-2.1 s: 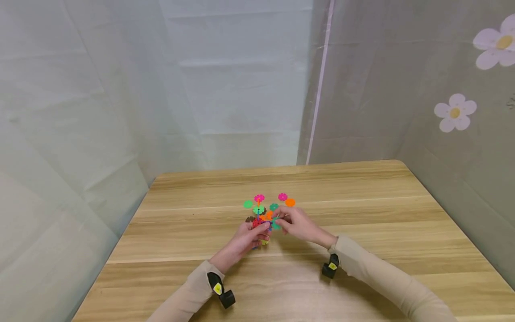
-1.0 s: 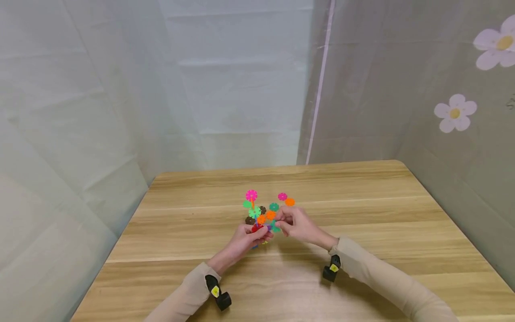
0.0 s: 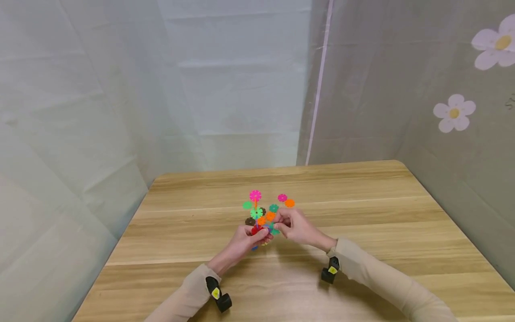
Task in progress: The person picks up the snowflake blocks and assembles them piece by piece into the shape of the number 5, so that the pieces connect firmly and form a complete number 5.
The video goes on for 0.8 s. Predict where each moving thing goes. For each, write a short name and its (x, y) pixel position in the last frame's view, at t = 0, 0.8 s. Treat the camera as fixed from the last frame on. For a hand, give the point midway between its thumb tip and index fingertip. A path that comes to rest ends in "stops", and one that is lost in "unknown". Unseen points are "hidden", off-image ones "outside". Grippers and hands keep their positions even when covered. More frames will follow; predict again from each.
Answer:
left hand: (262, 234) (259, 224)

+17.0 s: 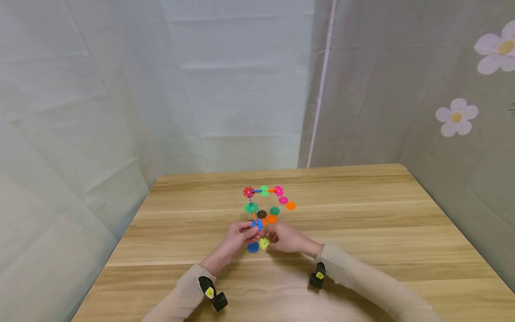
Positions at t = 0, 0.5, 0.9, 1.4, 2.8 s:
yellow snowflake block: (264, 243) (267, 245) (271, 240) (273, 224) (268, 225)
right hand: (256, 243) (257, 248) (261, 244) (263, 228) (265, 228)

